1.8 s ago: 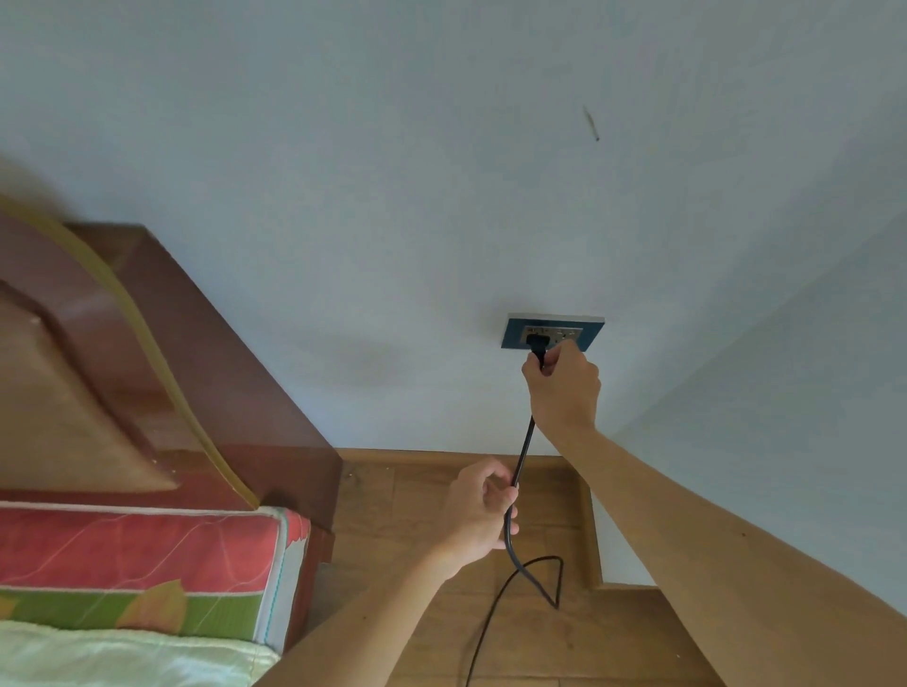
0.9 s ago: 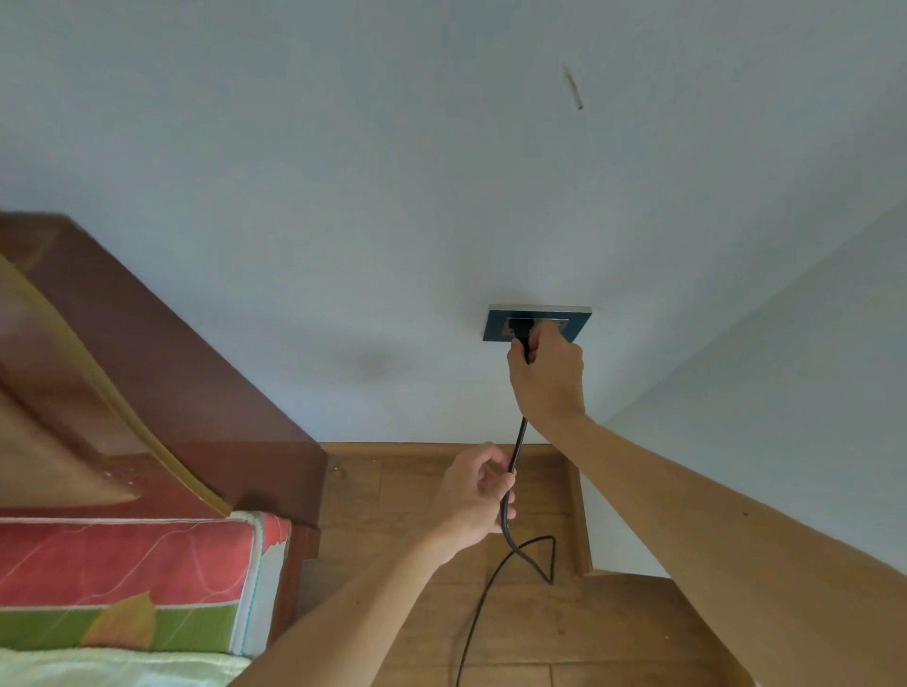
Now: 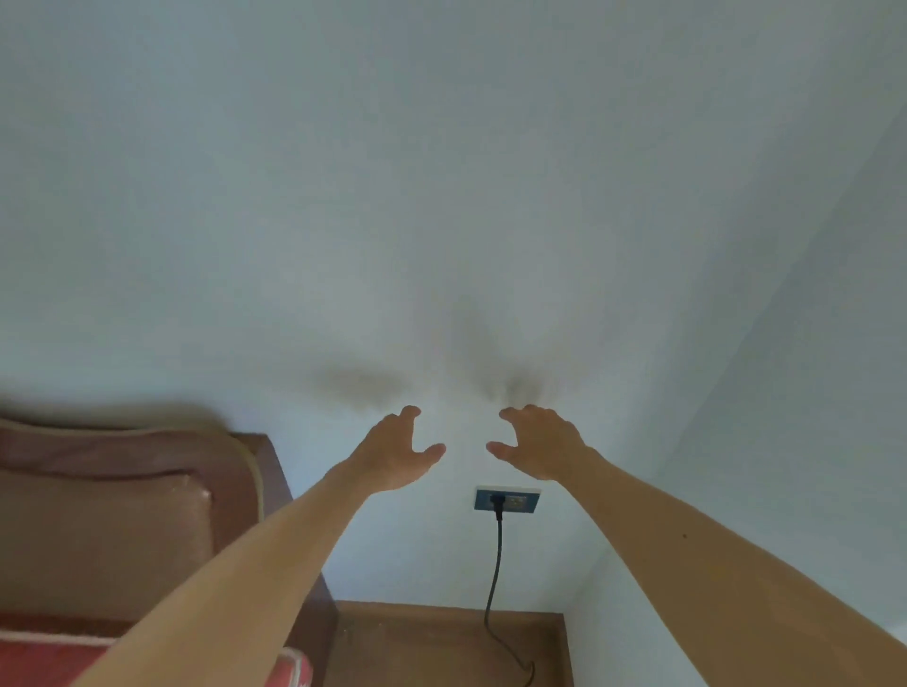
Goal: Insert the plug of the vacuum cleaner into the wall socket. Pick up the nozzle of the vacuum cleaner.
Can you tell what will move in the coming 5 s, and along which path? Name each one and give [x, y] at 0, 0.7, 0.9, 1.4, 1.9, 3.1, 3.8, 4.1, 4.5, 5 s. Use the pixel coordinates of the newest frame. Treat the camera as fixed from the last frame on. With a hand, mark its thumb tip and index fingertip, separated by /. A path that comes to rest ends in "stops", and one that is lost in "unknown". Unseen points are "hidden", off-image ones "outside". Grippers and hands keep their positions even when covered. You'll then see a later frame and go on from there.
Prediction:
left hand: [442, 444]/[416, 408] [308, 290]/[227, 211] [76, 369]/outside unknown
right hand: [489, 441]/[504, 414] [527, 242]/[534, 162] [478, 208]/[479, 107] unknown

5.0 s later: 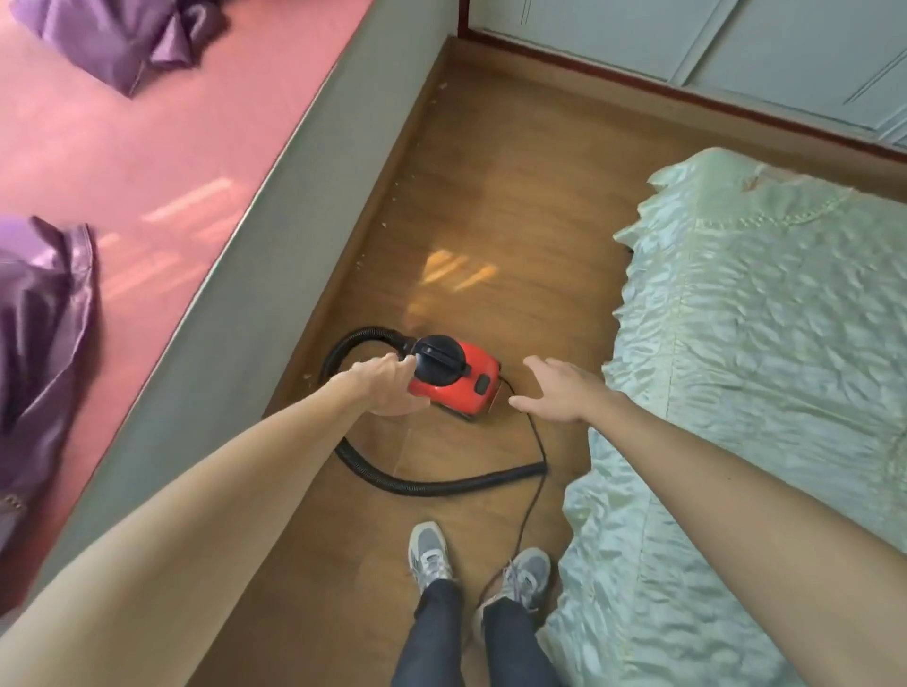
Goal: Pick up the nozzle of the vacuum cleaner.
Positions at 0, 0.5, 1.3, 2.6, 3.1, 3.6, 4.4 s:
black vacuum hose with nozzle: [499, 477] [499, 477] [499, 477] [508, 471] [443, 382] [329, 426] [256, 525]
red and black vacuum cleaner body: [453, 375] [453, 375] [453, 375] [453, 375] [453, 375] [453, 375] [414, 381]
left hand: [429, 400]/[407, 371] [439, 489]/[419, 469] [431, 497]/[422, 480] [412, 505]/[426, 482] [426, 488]/[423, 470] [410, 493]/[401, 488] [332, 554]/[313, 543]
right hand: [508, 397]/[528, 363] [495, 479]/[512, 453] [480, 497]/[492, 487] [490, 469]/[496, 474] [440, 412]/[440, 388] [350, 451]/[330, 416] [265, 552]/[226, 534]

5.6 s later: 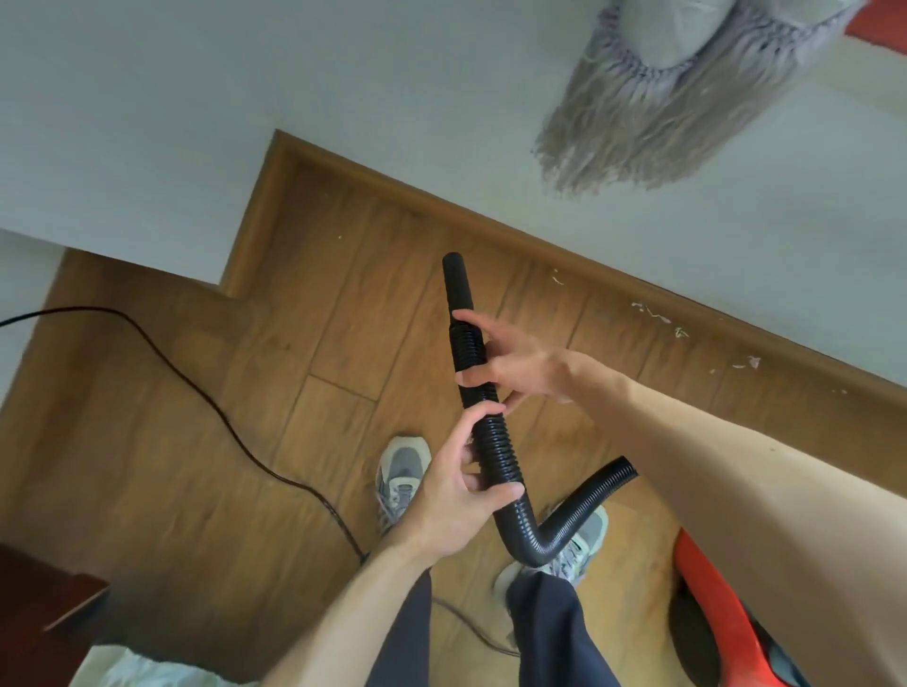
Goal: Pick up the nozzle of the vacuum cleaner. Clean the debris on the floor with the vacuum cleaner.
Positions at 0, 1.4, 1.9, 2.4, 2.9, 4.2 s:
black vacuum hose with nozzle: [468, 340] [641, 413] [769, 488] [845, 560] [871, 579] [796, 522]
red and black vacuum cleaner body: [730, 623] [775, 620] stops
left hand: [521, 488]/[509, 409] [614, 530]/[643, 488] [710, 604]/[755, 577] outside/[846, 660] outside/[850, 668] [758, 659]/[797, 619]
right hand: [461, 381]/[452, 314] [695, 537]/[691, 535] [763, 634]/[752, 632] outside [780, 672]/outside [822, 559]/[831, 500]

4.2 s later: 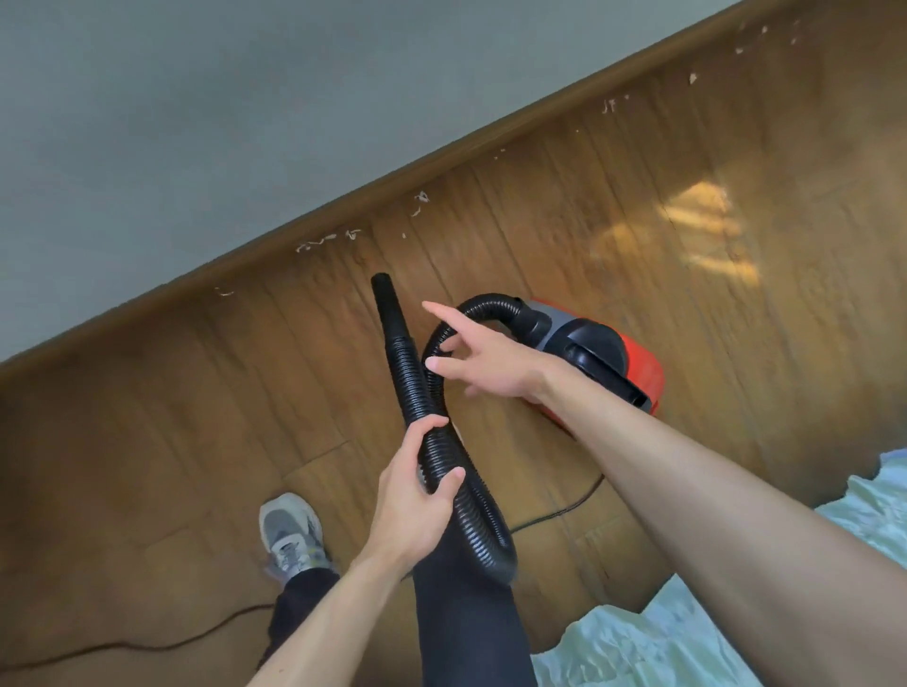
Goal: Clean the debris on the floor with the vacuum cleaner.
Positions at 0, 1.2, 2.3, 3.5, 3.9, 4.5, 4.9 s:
black vacuum hose with nozzle: [401, 350] [45, 511] outside [59, 478] [117, 457] [47, 452] [150, 402]
left hand: [458, 470]/[453, 418] [143, 585]/[91, 554] [36, 565]/outside [92, 549]/[59, 520] [143, 530]/[116, 501] [97, 514]/[63, 486] [170, 481]/[152, 445]
right hand: [426, 362]/[420, 304] [76, 544]/[58, 488] [7, 538]/outside [83, 490]/[90, 444] [137, 466]/[147, 422] [68, 463]/[66, 424] [163, 418]/[170, 376]

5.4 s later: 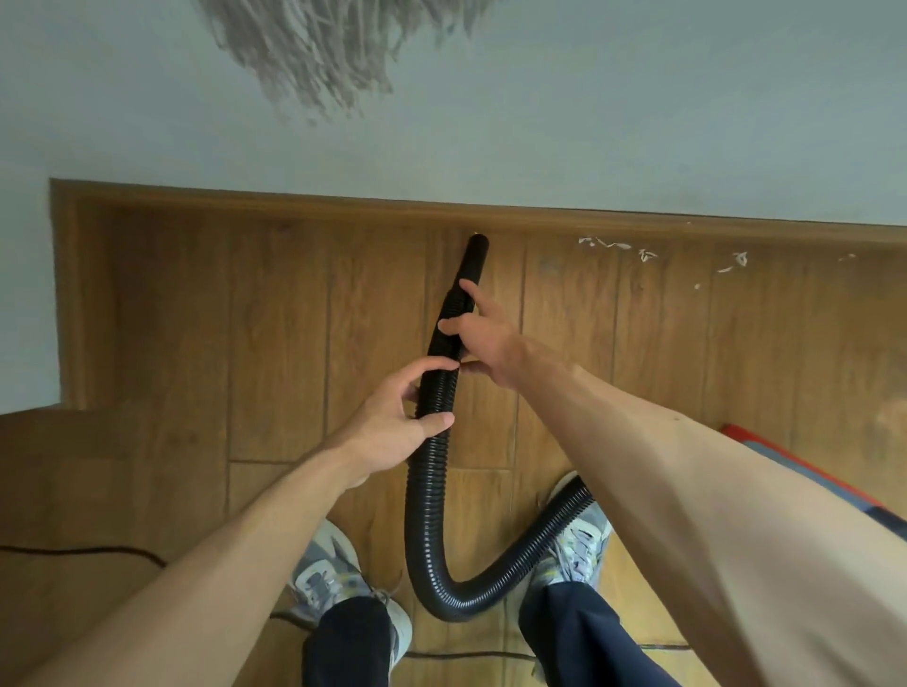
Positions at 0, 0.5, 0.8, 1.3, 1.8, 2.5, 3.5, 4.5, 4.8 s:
black vacuum hose with nozzle: [455, 309] [495, 337] [556, 329] [682, 363] [599, 304] [654, 290] [784, 328] [737, 299] [707, 288]
left hand: [454, 414]/[466, 365] [496, 460]/[515, 401] [550, 442]/[572, 386] [686, 471]/[711, 423] [602, 416]/[618, 364] [632, 391]/[666, 346] [760, 412]/[808, 379] [723, 395]/[762, 355] [704, 399]/[733, 351]
right hand: [443, 330]/[460, 282] [481, 359]/[493, 313] [537, 349]/[550, 308] [655, 382]/[664, 347] [576, 326]/[587, 289] [630, 310]/[646, 279] [745, 340]/[757, 317] [700, 312]/[708, 287] [671, 305]/[675, 273]

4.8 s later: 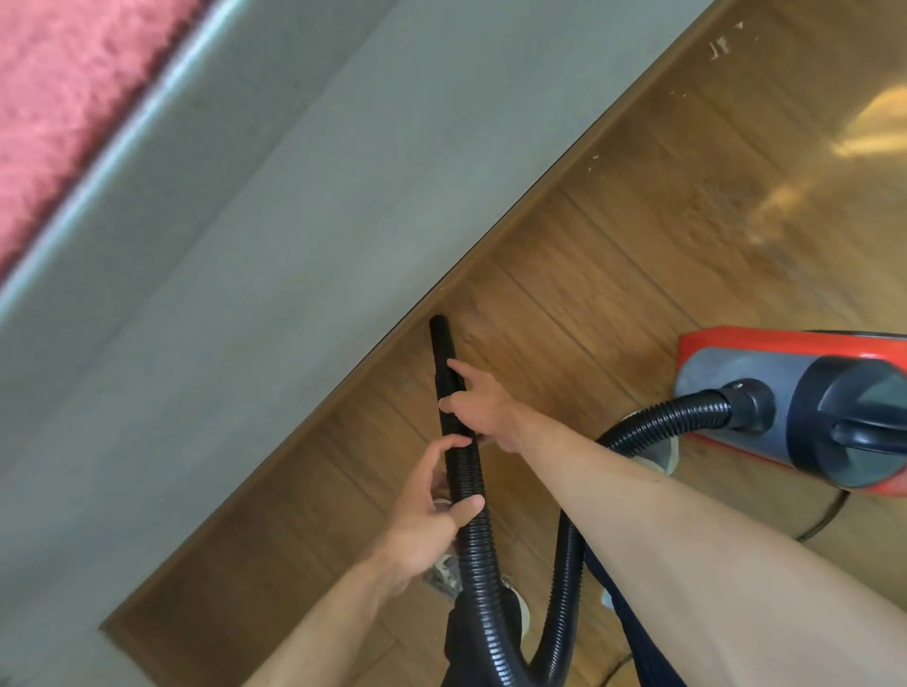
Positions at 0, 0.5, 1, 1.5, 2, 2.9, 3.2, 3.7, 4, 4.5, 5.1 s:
black vacuum hose with nozzle: [449, 384] [462, 362] [539, 324] [652, 278] [715, 268] [629, 212] [640, 197] [724, 240] [748, 249] [662, 206] [839, 193]
left hand: [485, 501]/[480, 442] [505, 494]/[500, 431] [566, 437]/[574, 383] [655, 378]/[676, 335] [713, 361]/[731, 323] [637, 308]/[652, 265] [658, 287]/[673, 246] [707, 328]/[734, 296] [721, 329]/[749, 302] [652, 299]/[680, 258] [842, 258]/[868, 231]
right hand: [448, 404]/[447, 359] [460, 386]/[462, 337] [528, 345]/[533, 305] [638, 297]/[647, 262] [691, 290]/[707, 261] [613, 234]/[620, 201] [623, 220]/[629, 189] [702, 264]/[712, 236] [722, 272]/[740, 248] [641, 227]/[647, 198] [809, 216]/[806, 204]

